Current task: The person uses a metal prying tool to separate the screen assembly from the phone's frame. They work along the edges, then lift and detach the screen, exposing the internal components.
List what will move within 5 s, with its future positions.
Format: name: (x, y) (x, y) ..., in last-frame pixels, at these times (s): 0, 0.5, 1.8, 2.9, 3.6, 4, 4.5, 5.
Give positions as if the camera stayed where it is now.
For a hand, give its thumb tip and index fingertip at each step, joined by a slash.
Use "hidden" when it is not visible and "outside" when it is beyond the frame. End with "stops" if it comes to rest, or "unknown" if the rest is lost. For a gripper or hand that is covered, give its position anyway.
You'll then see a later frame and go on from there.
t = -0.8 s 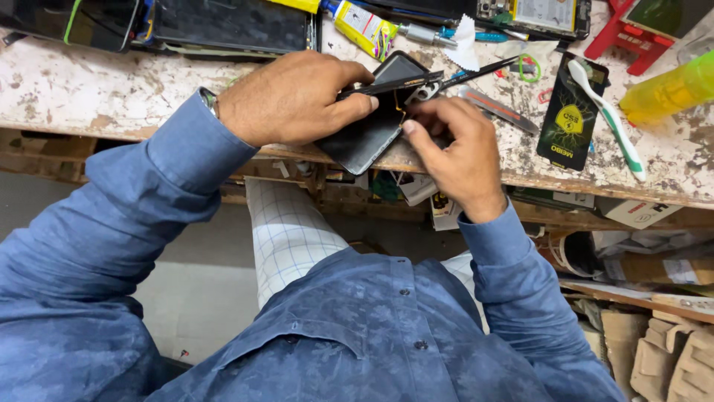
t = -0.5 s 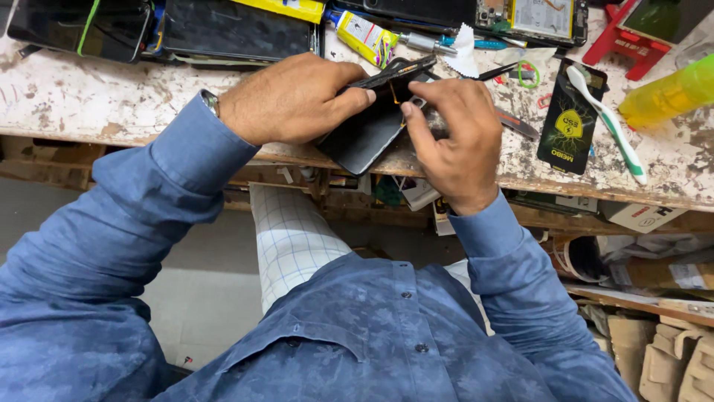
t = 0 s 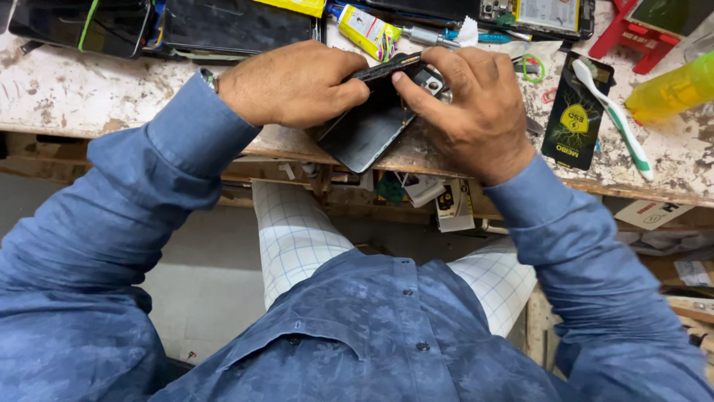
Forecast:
black smartphone with exposed internals: (374, 74) (370, 71) (366, 75) (366, 72) (373, 72) (379, 79) outside outside
left hand: (359, 89)/(357, 82) (360, 85)/(363, 77) (351, 92)/(362, 77) (354, 92)/(354, 80) (353, 94)/(366, 74) (359, 100)/(365, 82) outside outside
right hand: (424, 92)/(402, 80) (417, 82)/(400, 77) (404, 98)/(402, 84) (427, 94)/(416, 90) (427, 109)/(398, 75) (423, 98)/(418, 84) (411, 93)/(416, 76) outside

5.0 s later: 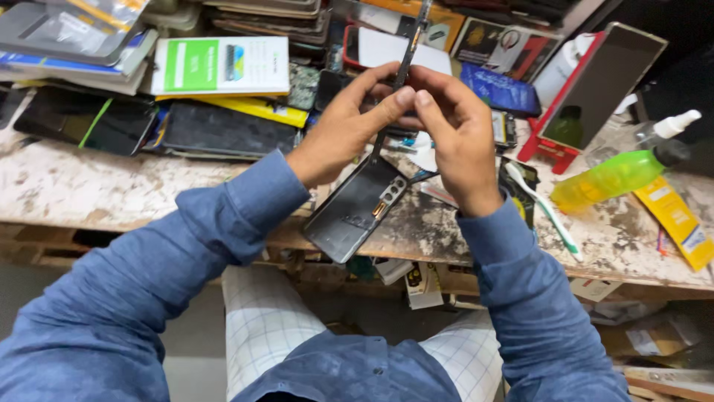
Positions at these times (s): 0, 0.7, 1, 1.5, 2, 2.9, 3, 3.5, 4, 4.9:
black smartphone with exposed internals: (402, 76) (414, 60) (395, 60) (390, 47) (393, 48) (397, 52) (402, 57) (412, 64) stops
left hand: (404, 97)/(409, 66) (416, 81)/(416, 52) (369, 41)/(418, 68) (418, 79)/(369, 16) (405, 62)/(410, 43) (406, 73)/(417, 23) (409, 71)/(421, 36) (427, 74)/(415, 44) (428, 78)/(406, 52) (438, 84)/(424, 50)
right hand: (422, 96)/(414, 70) (431, 79)/(431, 54) (422, 80)/(425, 56) (399, 107)/(411, 64) (426, 95)/(430, 55) (395, 92)/(408, 39) (401, 91)/(414, 43) (444, 86)/(433, 46) (456, 90)/(439, 50) (450, 100)/(439, 67)

